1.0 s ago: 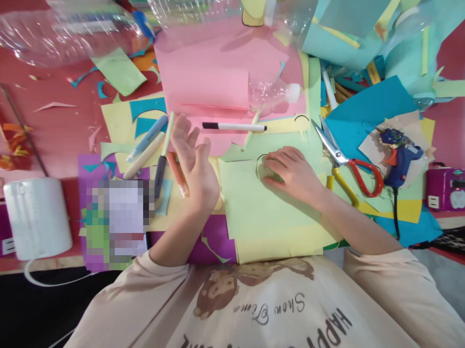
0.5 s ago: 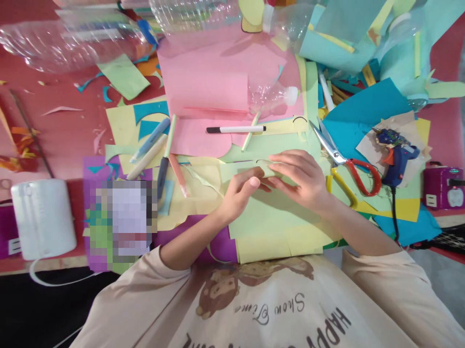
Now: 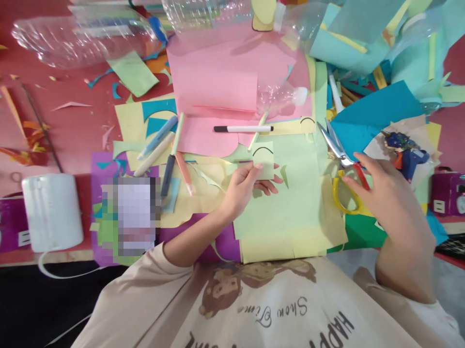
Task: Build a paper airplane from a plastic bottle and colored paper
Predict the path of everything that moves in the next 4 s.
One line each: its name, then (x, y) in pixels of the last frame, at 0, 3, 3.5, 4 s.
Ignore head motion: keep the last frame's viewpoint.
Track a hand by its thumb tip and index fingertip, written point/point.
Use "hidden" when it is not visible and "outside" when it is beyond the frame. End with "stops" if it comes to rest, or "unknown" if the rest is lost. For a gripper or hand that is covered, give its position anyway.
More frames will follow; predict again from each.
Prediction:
small light green paper piece: (263, 160) (271, 171) stops
scissors with red and yellow handles: (347, 163) hidden (310, 205) (311, 205)
left hand: (266, 163)/(274, 169) (270, 178)/(262, 197) stops

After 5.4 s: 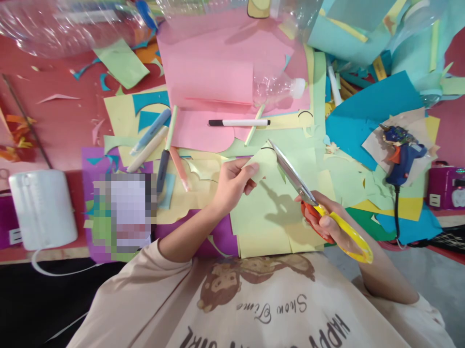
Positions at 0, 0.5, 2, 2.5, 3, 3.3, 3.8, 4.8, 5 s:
small light green paper piece: (263, 162) (258, 163) (250, 161) (251, 162) (251, 161) (251, 160) (251, 160) (249, 150) (246, 147)
scissors with red and yellow handles: (310, 199) (311, 200) hidden (302, 204) (302, 204) (304, 204) (307, 203) (336, 181) (342, 162)
left hand: (258, 164)/(256, 180) (253, 160)/(251, 176) (262, 166)/(264, 181) (262, 168)/(265, 183) (262, 168)/(265, 182) (262, 167)/(264, 181) (262, 166)/(266, 181) (257, 158)/(257, 174) (256, 155)/(249, 160)

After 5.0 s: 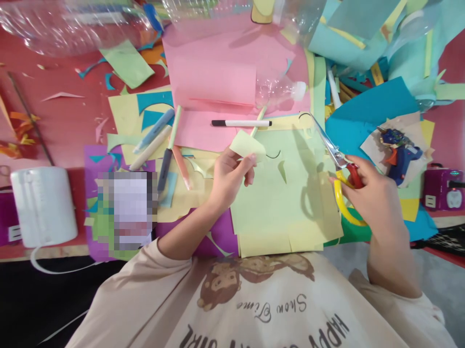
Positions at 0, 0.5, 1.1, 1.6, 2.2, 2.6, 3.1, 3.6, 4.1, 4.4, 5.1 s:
small light green paper piece: (248, 147) (258, 146) (257, 152) (269, 159) (281, 157) (280, 163) (275, 171) (271, 166) (269, 162) (268, 161) (272, 165)
dark blue hot glue gun: (402, 152) (402, 152) (402, 152) (402, 152) (402, 152) (402, 152) (402, 152) (402, 151) (431, 146) (436, 149) (331, 180)
left hand: (257, 155)/(251, 159) (250, 155)/(245, 159) (253, 159)/(250, 145) (257, 160)/(266, 151) (271, 175)/(277, 171) (276, 185)/(285, 169) (270, 177)/(278, 172) (267, 173)/(273, 157) (265, 170)/(271, 154) (264, 170)/(269, 151) (269, 178)/(276, 150)
right hand: (332, 176)/(343, 158) (342, 170)/(345, 152) (289, 176)/(295, 158) (279, 175)/(275, 147) (281, 165)/(283, 145) (287, 158)/(285, 148) (287, 163)/(287, 152) (385, 166)/(397, 172) (403, 170)/(416, 163) (407, 172)/(417, 159) (318, 192)/(313, 198)

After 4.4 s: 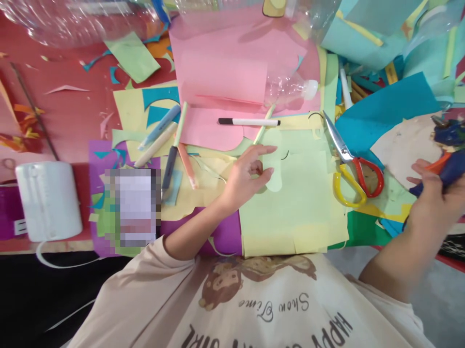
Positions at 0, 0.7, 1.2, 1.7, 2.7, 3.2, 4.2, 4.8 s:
small light green paper piece: (275, 161) (279, 166) (280, 166) (280, 165) (281, 165) (281, 165) (278, 161) (262, 149)
dark blue hot glue gun: (450, 155) (342, 184) (323, 177) (323, 175) (332, 174) (336, 176) (417, 156) (407, 159)
left hand: (271, 170)/(276, 151) (275, 179)/(284, 151) (277, 181)/(286, 150) (276, 182)/(286, 152) (276, 181)/(285, 150) (276, 182)/(284, 151) (274, 177)/(279, 145) (263, 161)/(259, 133)
right hand: (417, 177)/(429, 163) (326, 195)/(320, 201) (310, 186)/(309, 196) (310, 184)/(311, 197) (317, 184)/(320, 197) (321, 184)/(323, 196) (409, 162)/(412, 173) (304, 162)/(297, 161)

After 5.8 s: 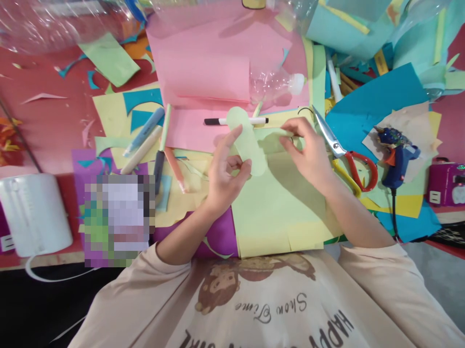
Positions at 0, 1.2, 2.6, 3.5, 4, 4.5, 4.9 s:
small light green paper piece: (247, 141) (265, 157) (266, 156) (268, 156) (268, 156) (269, 155) (265, 152)
left hand: (254, 161)/(241, 126) (259, 173)/(264, 144) (255, 172)/(267, 145) (256, 173)/(269, 146) (257, 173)/(269, 146) (257, 173)/(270, 146) (256, 171)/(266, 144)
right hand: (279, 140)/(279, 134) (274, 164)/(276, 164) (274, 162)/(277, 161) (275, 162)/(278, 161) (275, 162)/(278, 160) (276, 161)/(279, 159) (271, 165)/(281, 152)

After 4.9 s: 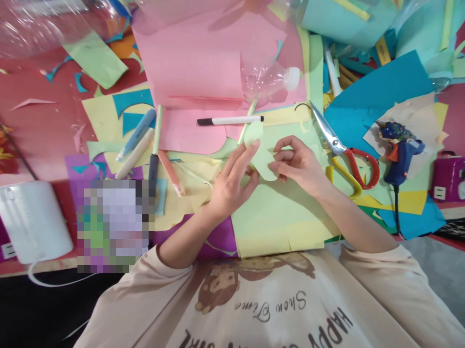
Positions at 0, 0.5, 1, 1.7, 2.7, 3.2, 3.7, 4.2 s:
small light green paper piece: (261, 153) (263, 170) (263, 174) (271, 177) (268, 171) (260, 167) (262, 168) (261, 172)
left hand: (253, 172)/(260, 145) (248, 157)/(253, 151) (261, 167)/(262, 162) (260, 169)/(260, 166) (258, 165)/(254, 165) (256, 161)/(245, 154) (260, 169)/(257, 172) (262, 172)/(259, 174)
right hand: (267, 166)/(277, 152) (274, 160)/(273, 162) (275, 166)/(272, 170) (272, 168)/(270, 172) (278, 161)/(279, 169) (263, 178)/(267, 181) (265, 174)/(269, 174) (267, 175)/(267, 178)

